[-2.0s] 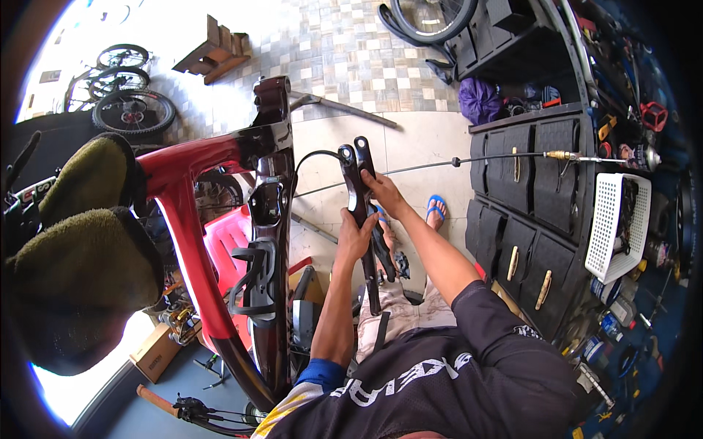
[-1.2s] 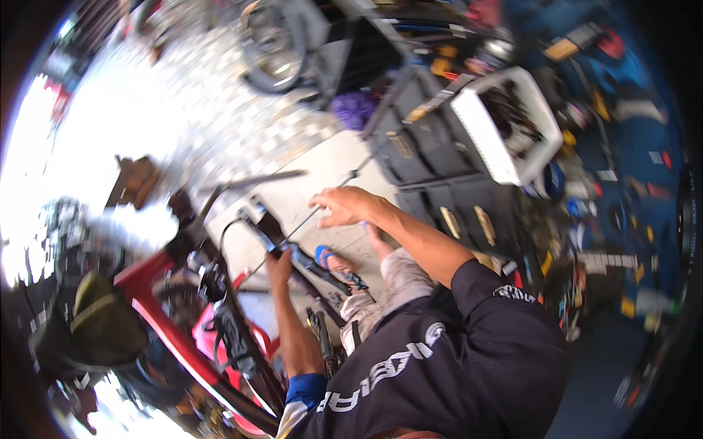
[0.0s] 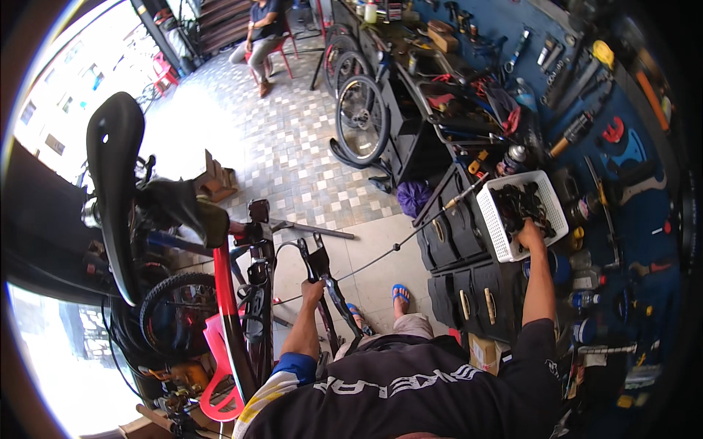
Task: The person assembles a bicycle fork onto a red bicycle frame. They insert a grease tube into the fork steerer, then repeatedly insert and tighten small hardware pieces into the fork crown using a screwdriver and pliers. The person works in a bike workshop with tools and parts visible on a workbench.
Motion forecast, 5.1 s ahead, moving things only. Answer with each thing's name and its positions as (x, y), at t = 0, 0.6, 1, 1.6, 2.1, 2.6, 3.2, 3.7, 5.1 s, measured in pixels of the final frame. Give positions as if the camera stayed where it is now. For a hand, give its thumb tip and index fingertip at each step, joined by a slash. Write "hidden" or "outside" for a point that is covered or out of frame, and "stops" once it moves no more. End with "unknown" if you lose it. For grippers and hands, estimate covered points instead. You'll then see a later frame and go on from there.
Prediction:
black forked bicycle swingarm: (320, 279) (325, 272) (321, 270) (321, 258) stops
small metal washer: hidden (497, 198) (315, 228) (300, 229) hidden hidden hidden (312, 234) hidden
right hand: (517, 237)/(529, 219) (497, 199)/(493, 196) (319, 227)/(316, 224) (302, 231)/(302, 228) (306, 231)/(303, 229) (308, 233)/(308, 231) (309, 237)/(313, 231) (315, 233)/(303, 227) (311, 229)/(298, 236)

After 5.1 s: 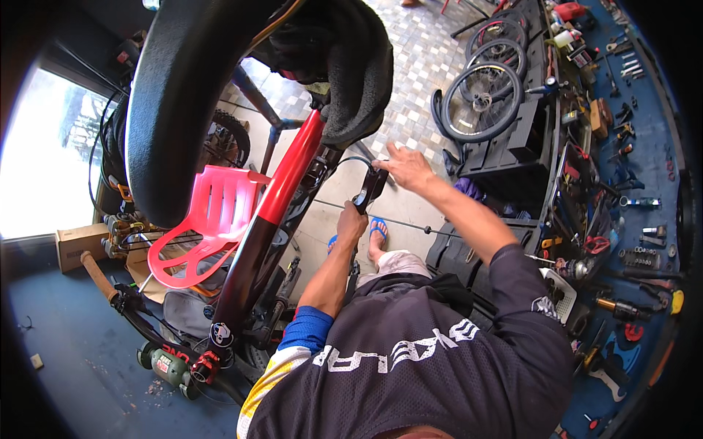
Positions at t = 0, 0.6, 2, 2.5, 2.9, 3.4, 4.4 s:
black forked bicycle swingarm: (366, 195) (367, 201) (373, 215) (365, 217) (364, 194) (359, 174) (345, 176)
long black cable with metal end: (427, 229) (427, 229) hidden (401, 201) (422, 223) (434, 216) (434, 216)
left hand: (362, 213)/(352, 211) (362, 214)/(354, 210) (363, 240)/(362, 235) (361, 227)/(365, 217) (361, 206)/(352, 201) (370, 182)/(364, 183) (378, 219)/(379, 233)
right hand: (393, 168)/(375, 163) (407, 147)/(391, 142) (388, 191)/(371, 189) (401, 189)/(395, 182) (428, 208)/(425, 206) (429, 225)/(427, 224) (422, 238)/(419, 240)

